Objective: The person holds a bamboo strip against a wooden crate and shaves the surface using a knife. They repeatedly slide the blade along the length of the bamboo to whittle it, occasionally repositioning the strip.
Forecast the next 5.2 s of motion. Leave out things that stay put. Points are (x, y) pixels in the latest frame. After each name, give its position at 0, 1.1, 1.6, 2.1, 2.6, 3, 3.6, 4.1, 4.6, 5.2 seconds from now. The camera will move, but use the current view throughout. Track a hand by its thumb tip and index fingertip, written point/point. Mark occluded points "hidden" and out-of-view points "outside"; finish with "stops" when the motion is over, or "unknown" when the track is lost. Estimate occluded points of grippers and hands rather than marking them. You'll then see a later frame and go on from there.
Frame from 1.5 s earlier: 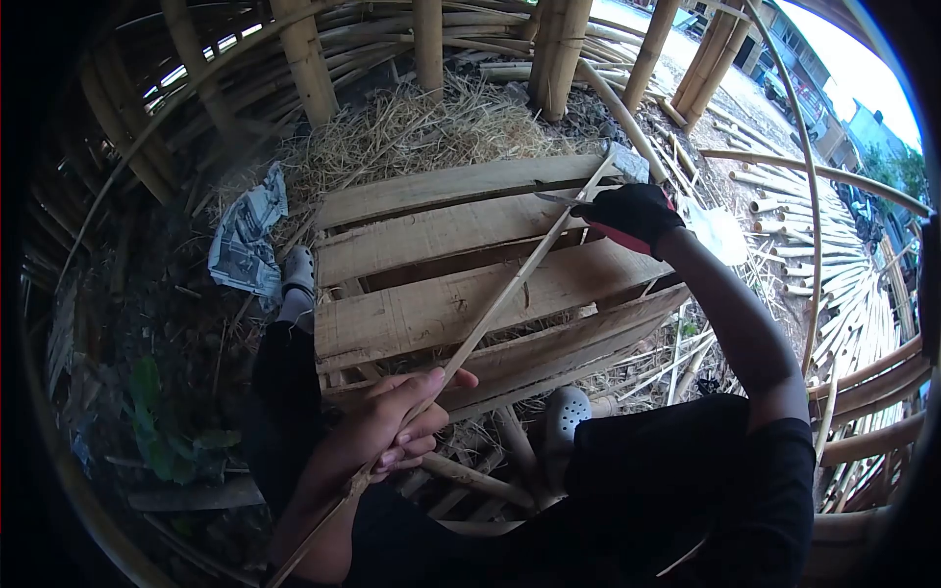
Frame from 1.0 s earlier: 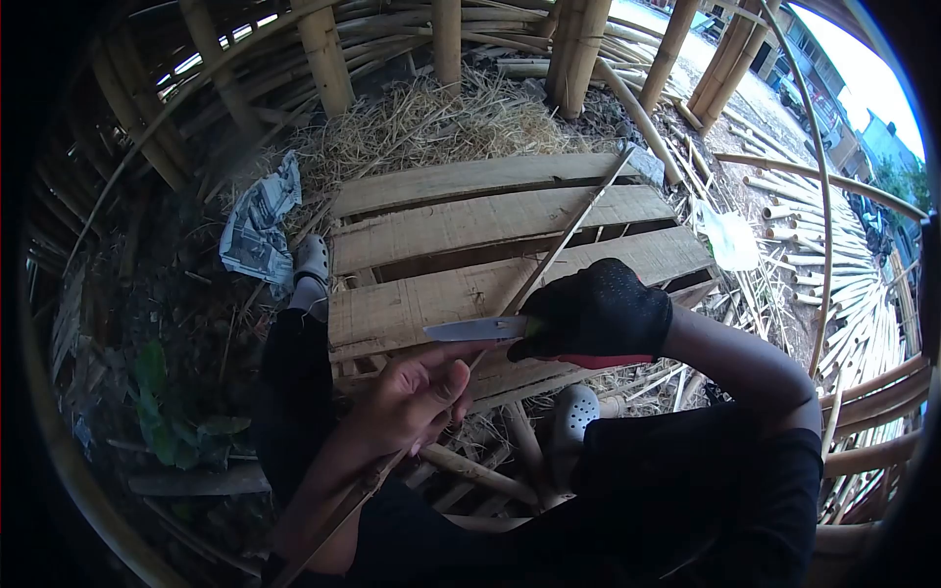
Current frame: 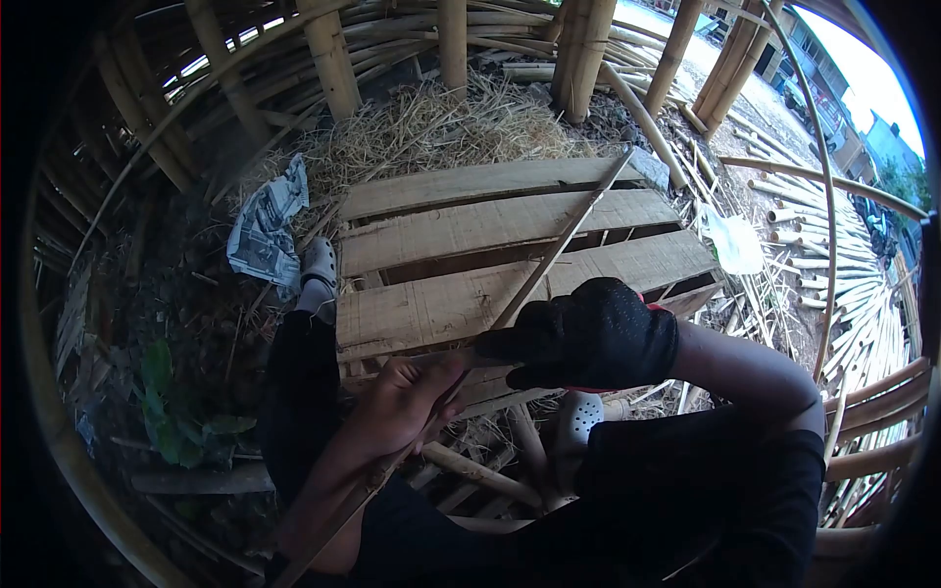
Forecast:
long bamboo strip: (500, 323) (478, 352) (481, 341) (490, 338) (497, 343) (498, 340) (455, 320) (450, 319) (452, 321) (425, 304)
green-handled knife: (482, 353) (568, 233) (567, 221) (568, 224) (599, 207) (578, 227) (607, 222) (594, 221) (532, 246) (570, 237)
left hand: (455, 351)/(459, 401) (451, 357)/(476, 371) (461, 350)/(462, 386) (472, 348)/(471, 385) (477, 354)/(473, 388) (479, 350)/(479, 384) (427, 334)/(433, 366) (423, 334)/(429, 366) (419, 334)/(431, 365) (388, 323)/(401, 352)
right hand: (524, 380)/(490, 339) (598, 241)/(585, 232) (591, 234)/(588, 229) (587, 230)/(586, 230) (605, 208)/(625, 226) (599, 218)/(615, 221) (605, 221)/(632, 236) (602, 216)/(642, 237) (554, 243)/(559, 231) (557, 199)/(559, 211)

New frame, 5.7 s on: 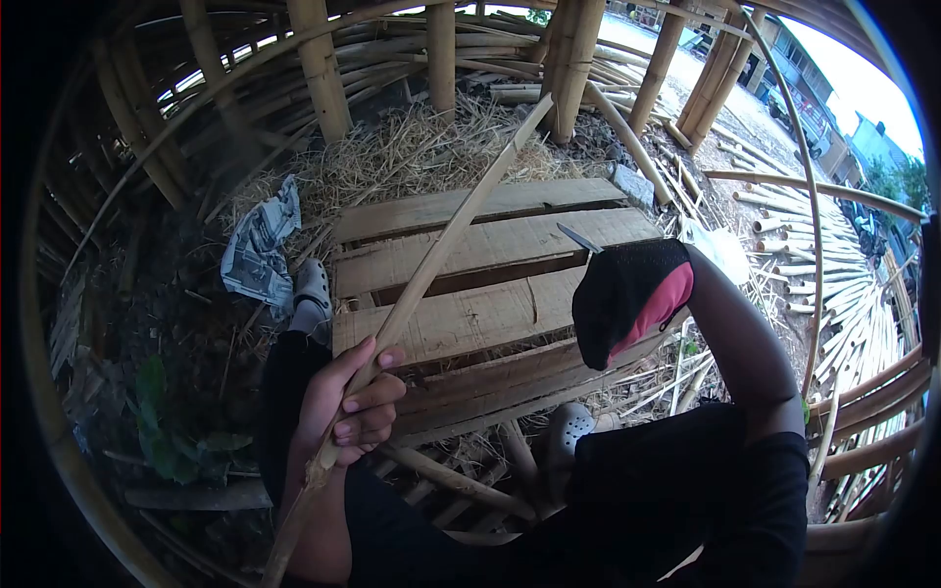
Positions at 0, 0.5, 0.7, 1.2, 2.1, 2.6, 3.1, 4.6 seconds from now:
long bamboo strip: (400, 318) (441, 338) (459, 344) (476, 356) (456, 346) (460, 350) (463, 351) (470, 352)
left hand: (366, 334)/(380, 359) (406, 350)/(421, 379) (424, 358)/(438, 390) (447, 372)/(454, 404) (427, 362)/(435, 394) (434, 365)/(439, 398) (438, 369)/(440, 400) (444, 368)/(446, 401)
right hand: (590, 328)/(577, 319) (591, 169)/(603, 146) (586, 184)/(590, 170) (577, 186)/(582, 195) (593, 171)/(584, 182) (578, 197)/(578, 173) (592, 190)/(595, 187) (587, 199)/(593, 197)

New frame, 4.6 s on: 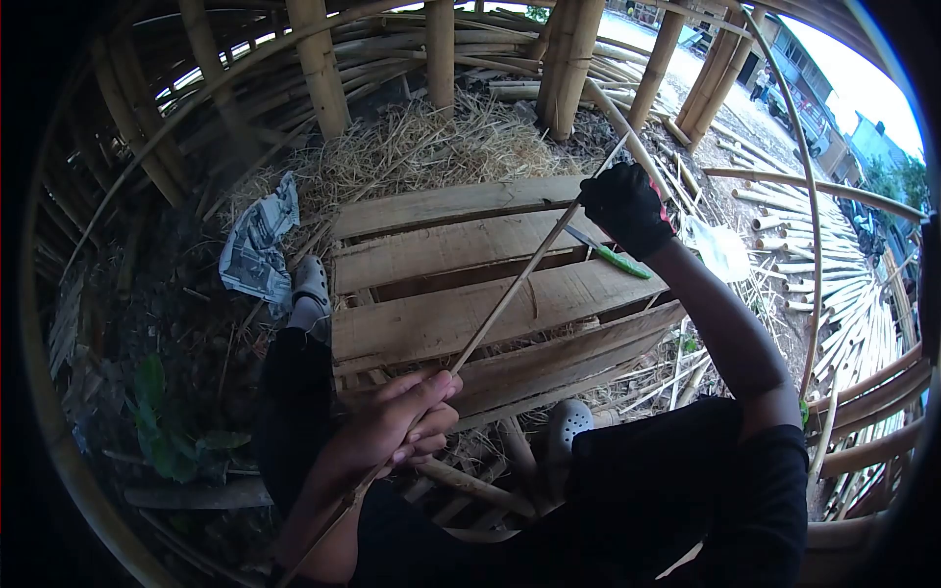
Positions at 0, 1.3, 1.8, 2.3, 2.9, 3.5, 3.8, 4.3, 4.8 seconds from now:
long bamboo strip: (470, 348) (387, 308) (425, 327) (427, 327) (438, 334) (452, 348) stops
green-handled knife: (600, 248) (600, 248) (579, 234) (590, 232) (603, 203) (527, 246) (480, 306) (487, 289) (487, 289)
left hand: (444, 365)/(446, 398) (359, 330)/(372, 355) (398, 344)/(411, 370) (403, 347)/(413, 372) (413, 349)/(421, 376) (427, 356)/(437, 387) stops
right hand: (587, 195)/(593, 193) (583, 152)/(585, 147) (579, 252)/(588, 240) (601, 238)/(605, 234) (603, 199)/(594, 200) (540, 257)/(533, 253) (501, 312)/(500, 299) (509, 307)/(503, 294) (515, 302)/(509, 292)

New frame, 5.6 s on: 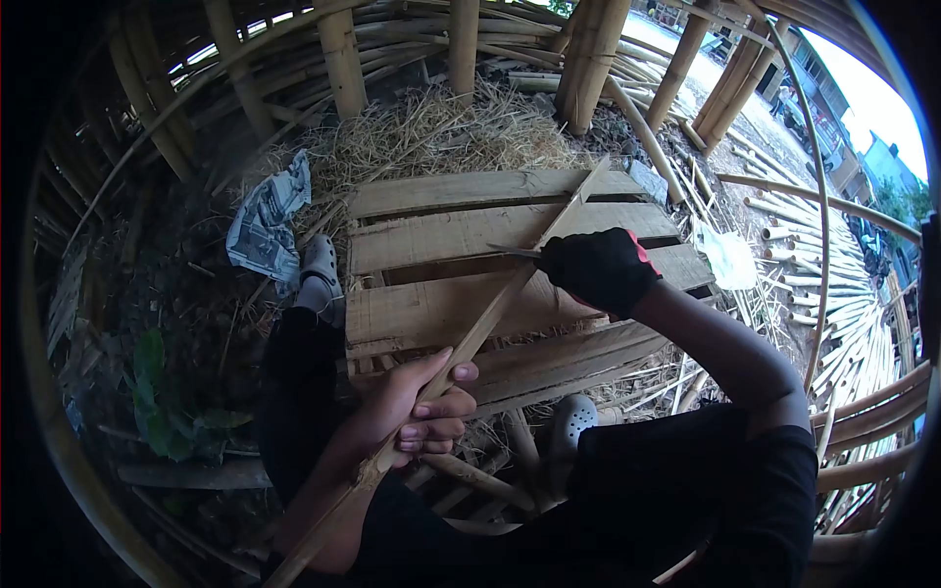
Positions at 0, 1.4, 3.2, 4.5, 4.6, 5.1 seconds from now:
long bamboo strip: (475, 337) (474, 339) (496, 343) (485, 341) stops
green-handled knife: (534, 254) (545, 244) (591, 211) (587, 208) (581, 210) (590, 208)
left hand: (445, 346)/(458, 376) (446, 348)/(457, 381) (465, 351)/(472, 385) unknown
right hand: (550, 275)/(543, 268) (570, 248)/(571, 243) (608, 223)/(600, 214) (604, 215)/(604, 214) (599, 223)/(601, 220) (597, 201)/(601, 225)

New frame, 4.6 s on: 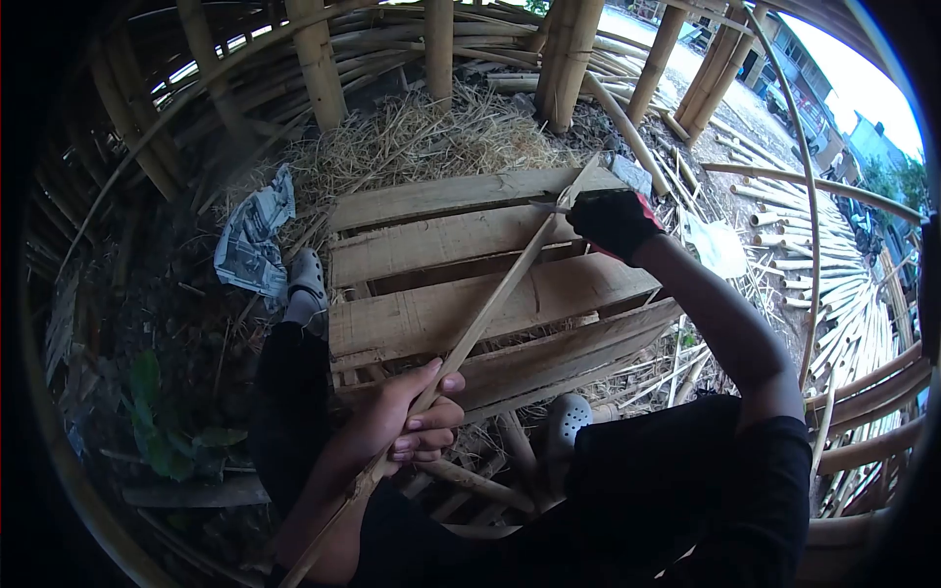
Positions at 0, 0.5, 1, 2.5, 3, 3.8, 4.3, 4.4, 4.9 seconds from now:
long bamboo strip: (463, 347) (466, 347) (468, 348) (476, 326) (450, 337) stops
green-handled knife: (560, 209) (569, 207) (564, 205) hidden (491, 278) (504, 252) (506, 263) (539, 219) (508, 263)
right hand: (579, 221)/(582, 217) (575, 199)/(581, 223) (569, 215)/(575, 222) (575, 150)/(581, 162) (519, 280)/(515, 277) (521, 256)/(512, 249) (523, 258)/(529, 248) (548, 224)/(549, 223) (531, 258)/(523, 251)

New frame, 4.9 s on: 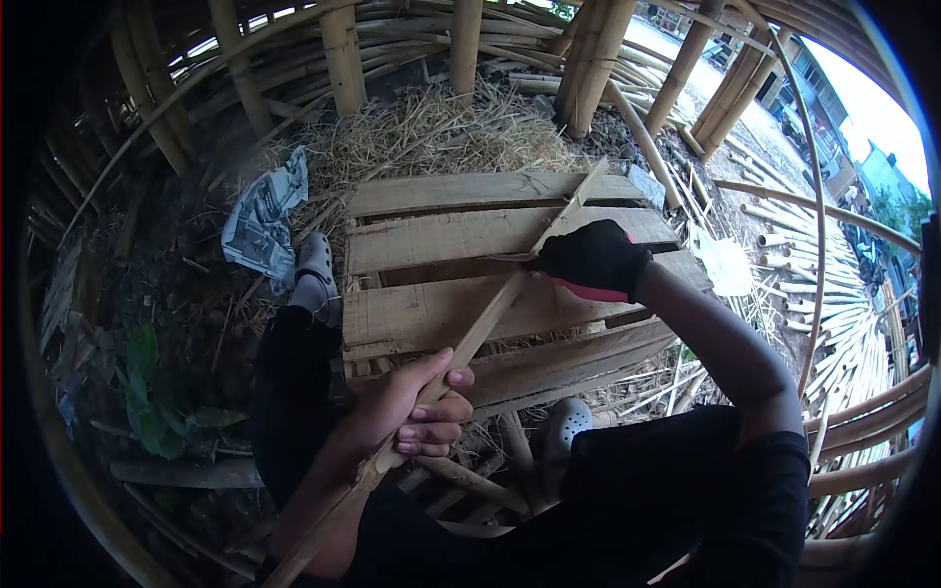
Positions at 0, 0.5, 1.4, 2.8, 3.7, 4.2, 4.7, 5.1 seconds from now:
long bamboo strip: (473, 338) (484, 337) (489, 342) (495, 345) (502, 351) stops
green-handled knife: (528, 263) (572, 218) (567, 230) (572, 240) (602, 226) (603, 226) (607, 226) (604, 214)
left hand: (448, 346)/(454, 381) (456, 344)/(460, 380) (466, 349)/(465, 386) (472, 350)/(471, 388) (480, 360)/(477, 396) (477, 353)/(476, 389) (483, 357)/(480, 393) (486, 356)/(483, 396)
right hand: (551, 260)/(543, 253) (581, 221)/(577, 223) (582, 230)/(583, 224) (578, 244)/(582, 230) (612, 231)/(613, 230) (611, 229)/(610, 228) (621, 229)/(623, 229) (612, 213)/(621, 237)

